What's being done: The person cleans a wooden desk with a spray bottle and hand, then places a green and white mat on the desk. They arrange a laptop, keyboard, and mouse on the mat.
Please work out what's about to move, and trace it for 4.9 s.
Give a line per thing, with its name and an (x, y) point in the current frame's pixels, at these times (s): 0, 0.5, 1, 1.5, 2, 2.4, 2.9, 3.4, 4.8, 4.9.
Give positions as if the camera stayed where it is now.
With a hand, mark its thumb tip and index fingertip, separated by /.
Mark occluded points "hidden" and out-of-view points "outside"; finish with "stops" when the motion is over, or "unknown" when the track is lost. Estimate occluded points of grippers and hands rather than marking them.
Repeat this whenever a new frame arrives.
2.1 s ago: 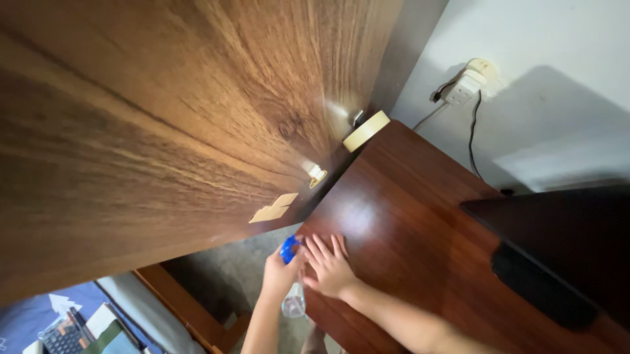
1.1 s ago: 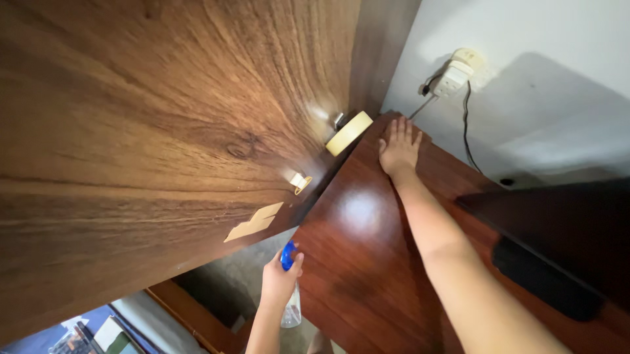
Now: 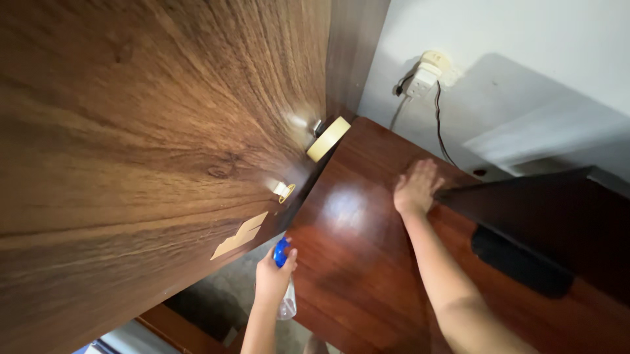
clear spray bottle with blue nozzle: (285, 283) (270, 334) outside outside outside outside outside outside outside outside
brown cleaning cloth: (419, 183) (363, 156) (317, 247) (305, 303) outside outside outside (338, 307) outside outside
left hand: (295, 253)/(289, 245) (278, 300)/(273, 288) (238, 330)/(235, 316) outside/(232, 347) outside outside outside (287, 353)/(288, 337) outside outside
right hand: (402, 174)/(424, 159) (347, 157)/(359, 139) (293, 251)/(310, 227) (290, 310)/(291, 288) outside outside outside (308, 312)/(330, 286) outside outside

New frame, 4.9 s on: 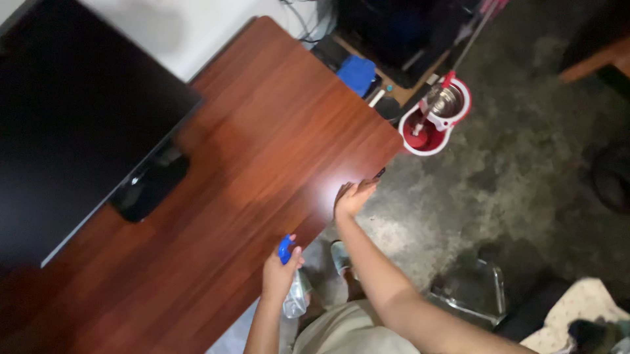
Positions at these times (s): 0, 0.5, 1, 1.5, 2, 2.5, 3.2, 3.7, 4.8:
clear spray bottle with blue nozzle: (292, 282) (296, 257) (282, 253) (298, 247) (288, 237) (272, 217) (326, 142) (277, 117) (210, 170)
brown cleaning cloth: (351, 195) (347, 197) (386, 185) (343, 206) (351, 192) (388, 138) (368, 88) (309, 45) (241, 124)
left hand: (299, 252)/(295, 241) (312, 231)/(313, 220) (303, 234)/(307, 221) (323, 231)/(327, 221) (309, 219)/(313, 208) (285, 195)/(287, 184) (328, 113)/(323, 106) (275, 90)/(268, 85) (199, 146)/(195, 141)
right hand: (354, 187)/(376, 181) (361, 182)/(376, 174) (413, 158)/(398, 146) (366, 190)/(354, 186) (337, 198)/(358, 188) (373, 134)/(402, 131) (355, 85)/(361, 87) (300, 38)/(313, 41) (253, 147)/(232, 140)

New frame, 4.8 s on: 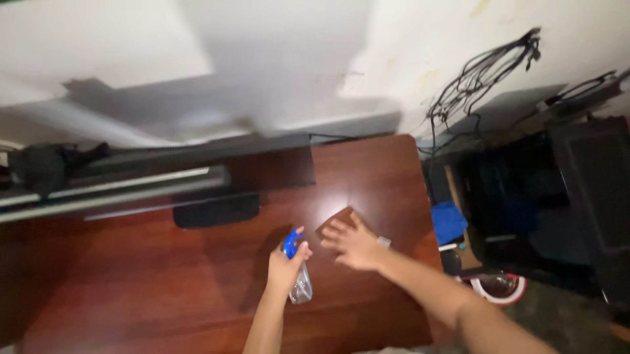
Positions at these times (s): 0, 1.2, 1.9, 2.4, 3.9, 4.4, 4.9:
clear spray bottle with blue nozzle: (298, 271) outside outside outside (468, 282) (459, 266) (459, 266)
brown cleaning cloth: (343, 229) (367, 328) (286, 337) (380, 323) (545, 346) (502, 286) (460, 227)
left hand: (305, 244)/(302, 230) outside/(316, 350) outside outside (469, 291)/(464, 272) (470, 266)/(466, 254) (457, 241)/(450, 241)
right hand: (338, 257)/(324, 235) outside/(347, 350) outside/(257, 351) (361, 338)/(359, 315) (541, 336)/(533, 318) (509, 281)/(507, 265) (460, 245)/(459, 226)

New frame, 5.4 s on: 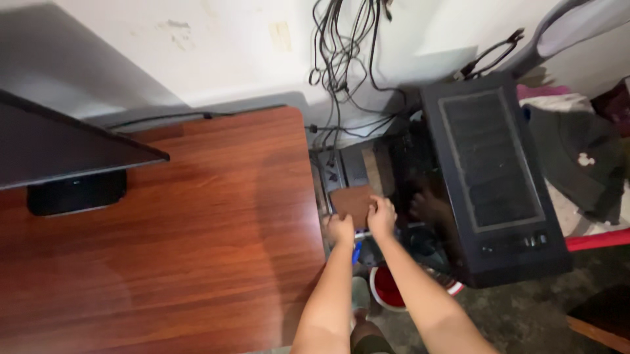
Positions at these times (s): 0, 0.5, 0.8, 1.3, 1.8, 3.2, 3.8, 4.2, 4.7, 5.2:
brown cleaning cloth: (352, 206) (339, 234) stops
left hand: (348, 216)/(340, 216) (362, 212)/(352, 194) (307, 350)/(303, 317) outside outside outside outside outside outside outside
right hand: (368, 208)/(370, 197) (368, 204)/(361, 191) (295, 299)/(259, 313) outside outside outside outside outside outside outside

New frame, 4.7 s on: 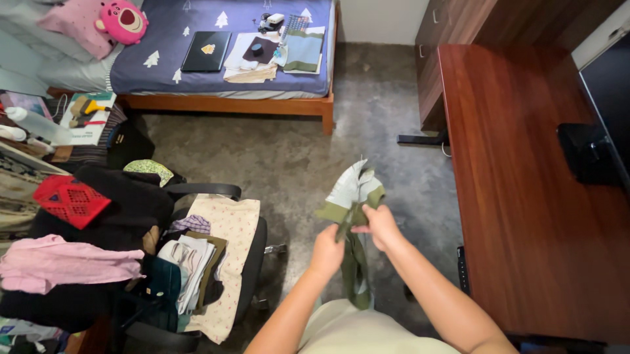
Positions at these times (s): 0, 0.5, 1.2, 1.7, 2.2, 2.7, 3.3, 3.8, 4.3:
green and white woven mat: (354, 211) (339, 228) (349, 217) (333, 208) (376, 165) (523, 92) (524, 187) (524, 192) (556, 210)
left hand: (344, 233)/(344, 228) (284, 210)/(282, 203) (345, 230)/(342, 217) (288, 201)/(299, 209) (387, 213)/(386, 187) (391, 141)/(391, 142) (464, 160)/(477, 150) (466, 132)/(462, 128) (501, 145)/(512, 131)
right hand: (365, 208)/(359, 209) (399, 199)/(406, 192) (348, 216)/(344, 212) (379, 203)/(372, 206) (382, 176)/(375, 180) (539, 138)/(526, 136) (540, 297)/(549, 313) (522, 321)/(526, 330) (504, 329)/(520, 344)

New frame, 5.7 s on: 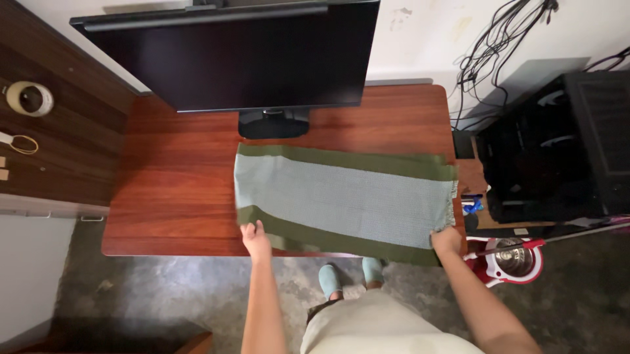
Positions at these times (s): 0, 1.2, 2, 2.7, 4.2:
green and white woven mat: (346, 204) (333, 205) (342, 174) (327, 201) (388, 173)
left hand: (260, 216)/(255, 221) (221, 236)/(219, 233) (209, 239)/(217, 233) (213, 237)/(218, 235) (271, 203)/(267, 200)
right hand: (428, 228)/(442, 228) (441, 219)/(449, 223) (456, 171)/(454, 166) (438, 208)/(447, 210) (512, 178)/(510, 176)

